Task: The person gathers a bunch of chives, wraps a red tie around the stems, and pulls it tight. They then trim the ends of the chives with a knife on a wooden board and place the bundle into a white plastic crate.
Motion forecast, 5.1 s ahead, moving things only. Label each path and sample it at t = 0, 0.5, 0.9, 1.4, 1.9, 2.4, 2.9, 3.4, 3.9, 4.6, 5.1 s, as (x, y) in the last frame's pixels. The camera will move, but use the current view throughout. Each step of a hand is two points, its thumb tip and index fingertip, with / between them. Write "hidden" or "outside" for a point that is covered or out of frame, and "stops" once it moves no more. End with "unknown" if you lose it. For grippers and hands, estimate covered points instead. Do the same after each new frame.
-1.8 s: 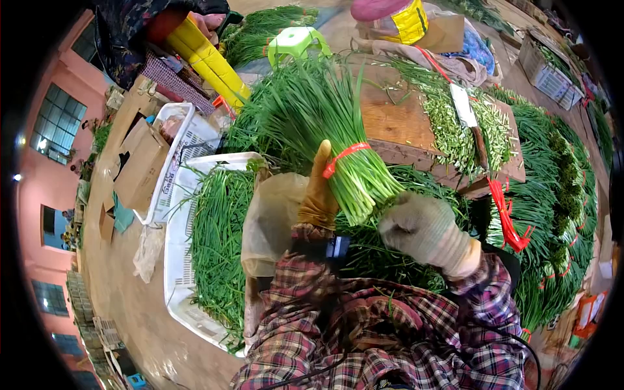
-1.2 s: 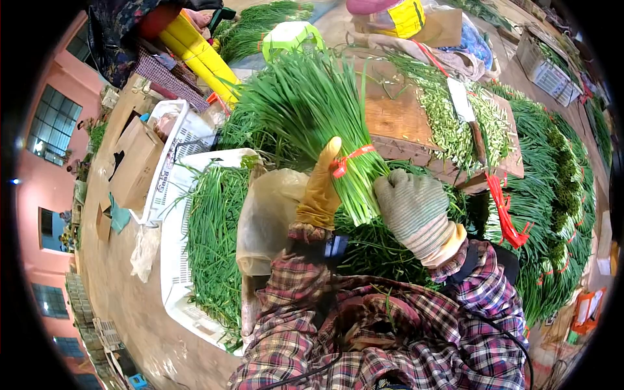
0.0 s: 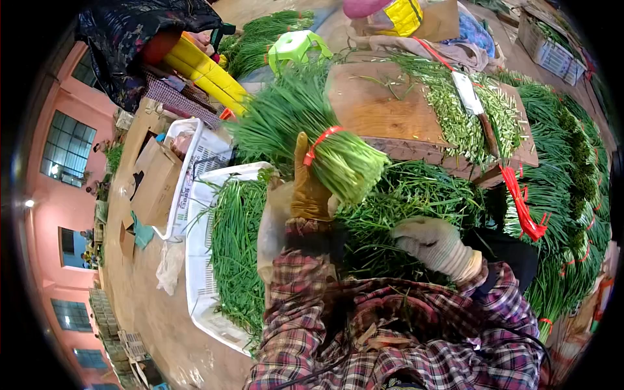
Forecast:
chive bundle with red tie: (312, 141) (350, 139) (363, 134) (378, 133) (388, 129) (396, 127) (393, 133) (388, 137) (390, 145) (388, 149) (376, 144)
left hand: (297, 133)/(339, 131) (353, 141)/(372, 116) (324, 127)/(365, 111) (346, 124)/(384, 105) (337, 127)/(385, 106) (349, 123)/(398, 103) (350, 121)/(400, 109) (347, 129)/(396, 115) (353, 131)/(392, 122) (360, 125)/(394, 119) (355, 132)/(400, 123)
right hand: (403, 245)/(396, 233) (397, 203)/(406, 175) (446, 266)/(451, 228) (490, 299)/(475, 297) (452, 215)/(451, 204) (448, 197)/(464, 171) (452, 188)/(456, 175) (470, 270)/(472, 269) (442, 203)/(442, 192) (428, 235)/(433, 225) (424, 187)/(428, 181)

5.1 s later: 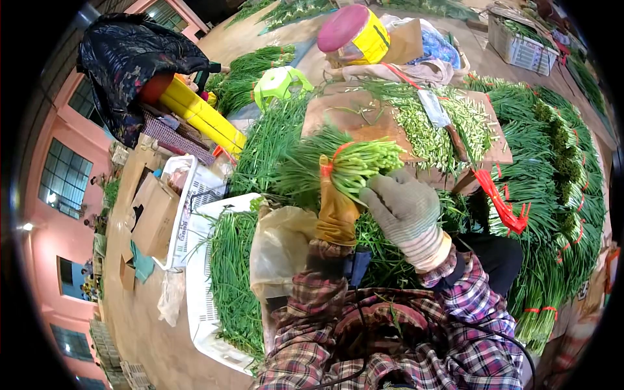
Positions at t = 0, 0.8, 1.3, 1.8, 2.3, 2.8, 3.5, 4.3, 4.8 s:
chive bundle with red tie: (339, 166) (335, 171) (339, 169) (335, 168) (339, 163) (334, 162) (351, 157) (371, 164) (379, 163)
left hand: (321, 158)/(358, 146) (307, 166)/(341, 153) (319, 158)/(356, 151) (315, 155)/(356, 149) (322, 153)/(360, 150) (315, 155)/(356, 150) (356, 204)/(361, 203) (360, 221)/(363, 206) (367, 222)/(366, 200)
right hand: (374, 193)/(377, 188) (376, 223)/(374, 218) (394, 175)/(399, 172) (484, 289)/(471, 293) (391, 197)/(380, 182) (393, 234)/(391, 221) (383, 194)/(382, 175) (393, 212)/(393, 191) (393, 218)/(394, 198)

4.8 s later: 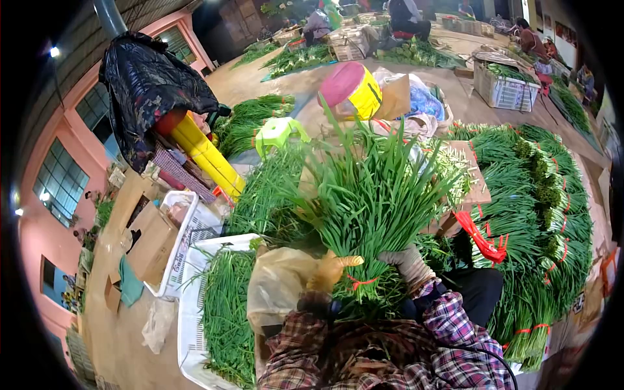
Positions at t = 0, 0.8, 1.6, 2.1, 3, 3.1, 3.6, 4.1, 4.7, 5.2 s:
chive bundle with red tie: (369, 210) (358, 208) (371, 189) (504, 178) (490, 142) (490, 142) hidden hidden hidden hidden
untied bunch of chives: hidden hidden hidden hidden hidden hidden hidden hidden (209, 289) (213, 277)
left hand: (357, 259)/(356, 240) (360, 247)/(347, 231) (362, 193)/(369, 189) (419, 207)/(419, 210) (364, 232)/(366, 235) (361, 229)/(362, 232) (259, 246)/(260, 242) (238, 330)/(225, 333) (236, 269)/(213, 263) (226, 278)/(206, 269)
right hand: (379, 254)/(380, 237) (371, 237)/(372, 231) (367, 261)/(380, 221) (507, 195)/(493, 189) (491, 175)/(492, 175) (499, 171)/(499, 170) (479, 165)/(475, 162) (290, 230)/(286, 220) (246, 254)/(243, 250) (245, 251)/(243, 249)

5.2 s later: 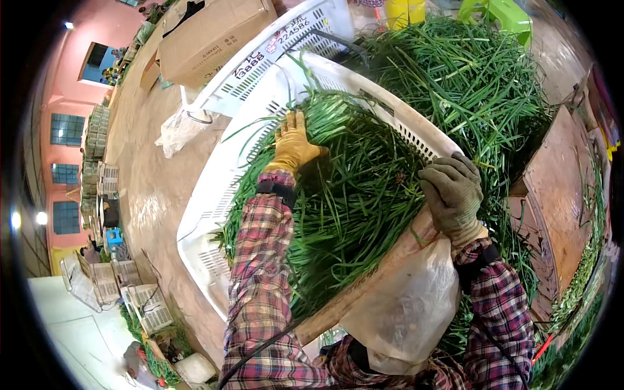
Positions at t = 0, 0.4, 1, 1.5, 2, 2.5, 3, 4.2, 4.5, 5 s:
untied bunch of chives: (302, 132) (302, 121) (292, 130) (279, 149) (274, 138) (284, 134) (292, 126) (273, 144) (283, 145) (269, 162)
left hand: (324, 146)/(295, 106) (310, 132)/(285, 97) (329, 140)/(302, 99) (333, 141)/(307, 116) (328, 135)/(310, 102) (330, 137)/(309, 102) (316, 128)/(297, 104) (291, 147)/(261, 128) (302, 164)/(271, 134) (281, 160)/(280, 147)
right hand: (429, 177)/(429, 171) (427, 175)/(427, 170) (425, 175)/(425, 170) (425, 176)/(422, 171) (424, 177)/(422, 169) (426, 174)/(426, 170) (426, 175)/(425, 171) (266, 141)/(301, 105) (268, 147)/(296, 112) (256, 161)/(271, 124)

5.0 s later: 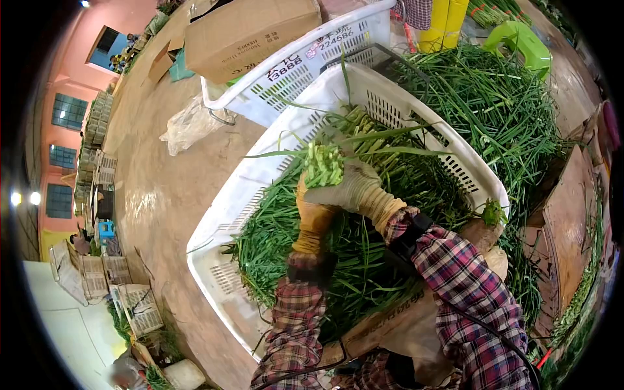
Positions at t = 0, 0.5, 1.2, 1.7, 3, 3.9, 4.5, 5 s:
untied bunch of chives: (322, 180) (325, 181) (327, 185) (343, 178) (595, 282) (558, 295) (565, 299) hidden
left hand: (330, 178)/(328, 163) (339, 187)/(338, 175) (379, 171)/(376, 154) (357, 115)/(353, 101) (587, 274)/(590, 280) (534, 326)/(532, 322) (551, 325)/(544, 309) unknown
right hand: (314, 178)/(328, 138) (316, 170)/(326, 144) (330, 151)/(331, 139) (381, 137)/(368, 123) unknown

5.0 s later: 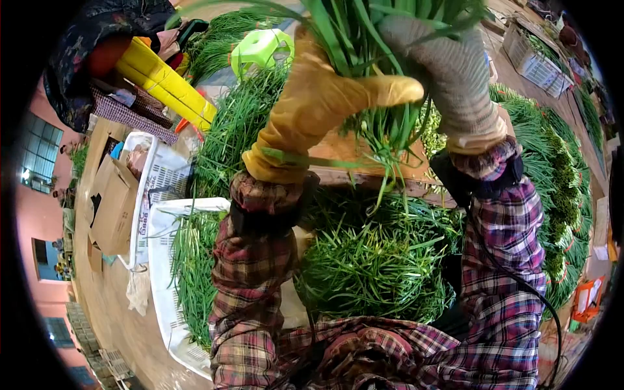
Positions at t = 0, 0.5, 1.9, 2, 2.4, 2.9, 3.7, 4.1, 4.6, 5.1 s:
untied bunch of chives: (380, 63) (377, 54) (377, 202) (364, 224) (248, 236) (227, 262) (280, 246) (291, 279) (262, 294) (275, 300)
left hand: (396, 90)/(397, 73) (379, 80)/(374, 49) (420, 205)/(429, 150) (396, 196)/(427, 158) (112, 19)/(150, 16) unknown
right hand: (390, 41)/(388, 26) (380, 66)/(383, 30) (342, 127)/(386, 0) (416, 222)/outside (363, 284)/(353, 273) (338, 312)/(336, 286) (414, 281)/(404, 273) (391, 302)/(387, 262) (363, 346)/(353, 314) (422, 280)/(414, 252)

